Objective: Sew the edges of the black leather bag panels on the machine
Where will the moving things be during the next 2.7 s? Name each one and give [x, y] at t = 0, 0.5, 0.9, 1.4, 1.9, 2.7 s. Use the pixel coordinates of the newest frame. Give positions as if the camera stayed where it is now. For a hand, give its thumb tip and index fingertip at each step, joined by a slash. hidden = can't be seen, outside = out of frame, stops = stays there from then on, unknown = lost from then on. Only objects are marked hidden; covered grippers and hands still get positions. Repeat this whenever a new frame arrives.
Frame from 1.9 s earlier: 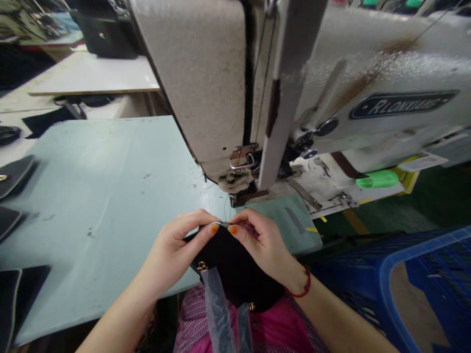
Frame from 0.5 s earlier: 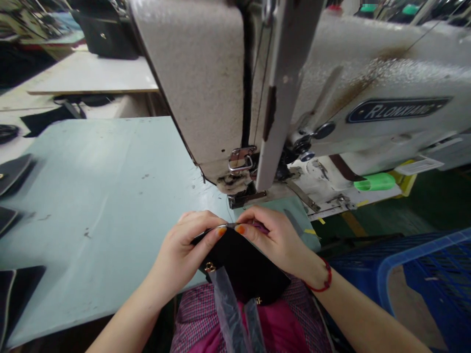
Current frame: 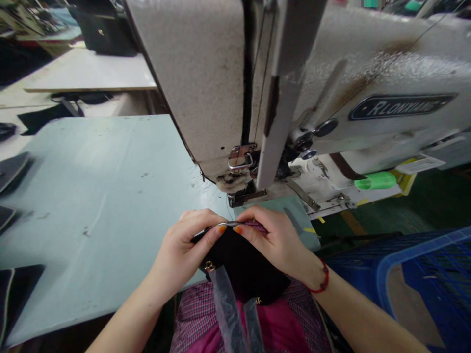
black leather bag panel with wrapped handle: [241, 265] [242, 265] [241, 263] [239, 264] [237, 264] [233, 276]
pink thread snips: [252, 226] [253, 227] [255, 220] [256, 218] [254, 217] [262, 259]
left hand: [222, 228]/[228, 231] [222, 229]/[228, 232] [224, 228]/[229, 231] [228, 229]/[232, 231] [227, 229]/[230, 231] [215, 211]/[210, 232]
right hand: [236, 229]/[237, 227] [238, 226]/[236, 226] [241, 222]/[241, 223] [239, 224]/[242, 223] [238, 225]/[242, 222] [246, 266]/[246, 266]

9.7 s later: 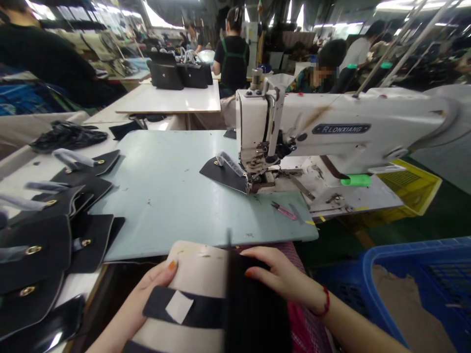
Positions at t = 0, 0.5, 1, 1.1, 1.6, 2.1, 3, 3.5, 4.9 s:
black leather bag panel with wrapped handle: [188, 299] [219, 255] [223, 263] [222, 264] [220, 264] [213, 264] [222, 270] [223, 269] [172, 227]
plain black lining panel: [256, 304] [239, 308] [229, 299] [228, 299] [223, 293] [220, 285] [223, 284] [225, 283] hidden
left hand: [182, 265]/[184, 267] [188, 281]/[190, 273] [189, 292]/[184, 298] [190, 293]/[185, 299] [195, 299]/[198, 287] [203, 293]/[203, 305] [211, 298]/[215, 305] [214, 294]/[216, 302] [199, 271]/[212, 249]
right hand: [247, 267]/[236, 257] [255, 263]/[251, 270] [259, 274]/[250, 274] [258, 275]/[248, 275] [239, 273]/[230, 271] [226, 269]/[218, 272] [215, 272]/[207, 273] [217, 270]/[214, 277] [246, 237]/[232, 238]

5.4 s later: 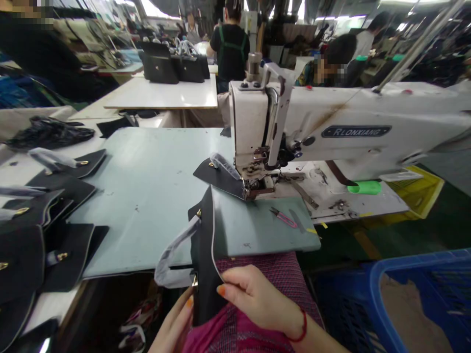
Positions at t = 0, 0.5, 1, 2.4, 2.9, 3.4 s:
black leather bag panel with wrapped handle: [205, 257] [222, 188] [227, 191] [225, 185] [223, 184] [219, 177]
left hand: [186, 300]/[197, 286] [227, 200]/[228, 199] [233, 183]/[234, 184] [234, 189]/[232, 190] stops
right hand: [222, 289]/[229, 302] [242, 203]/[244, 215] [246, 192]/[244, 207] [244, 190]/[236, 208] [241, 189]/[231, 201] [242, 188]/[235, 203]

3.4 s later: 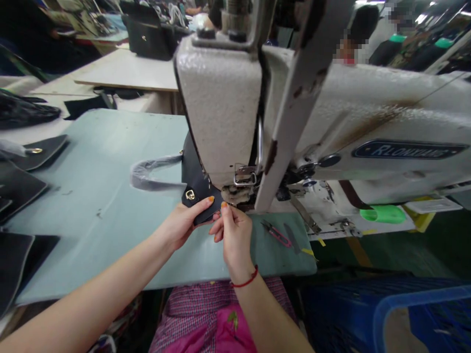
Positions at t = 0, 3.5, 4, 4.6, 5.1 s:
black leather bag panel with wrapped handle: [197, 186] [167, 221] [167, 221] [173, 218] [166, 231]
pink thread snips: [277, 233] [207, 194] [269, 235] [273, 236] [273, 236]
right hand: [226, 203]/[217, 221] [207, 204]/[214, 206] [270, 243]/[269, 236] [233, 220]/[237, 235] [233, 224]/[240, 242]

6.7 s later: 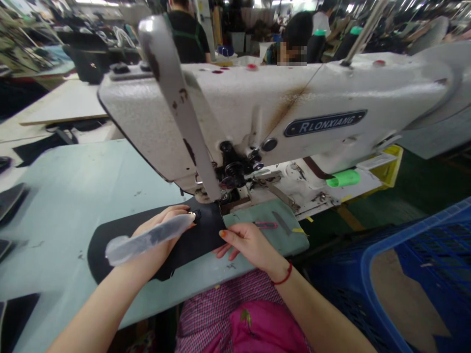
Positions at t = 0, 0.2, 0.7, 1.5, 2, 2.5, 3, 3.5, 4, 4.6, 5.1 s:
black leather bag panel with wrapped handle: [158, 240] [156, 239] [156, 238] [156, 240] [156, 239] [168, 231] [168, 225] [168, 229] [166, 226] [164, 223] [160, 229]
right hand: [220, 232]/[221, 248] [221, 231]/[222, 248] [220, 232]/[221, 249] [221, 232]/[229, 251] [217, 218]/[225, 240] [212, 208]/[220, 229] [214, 209]/[223, 230] [218, 210]/[221, 223] [233, 233]/[229, 244] [232, 243]/[228, 253] [232, 244]/[229, 256]

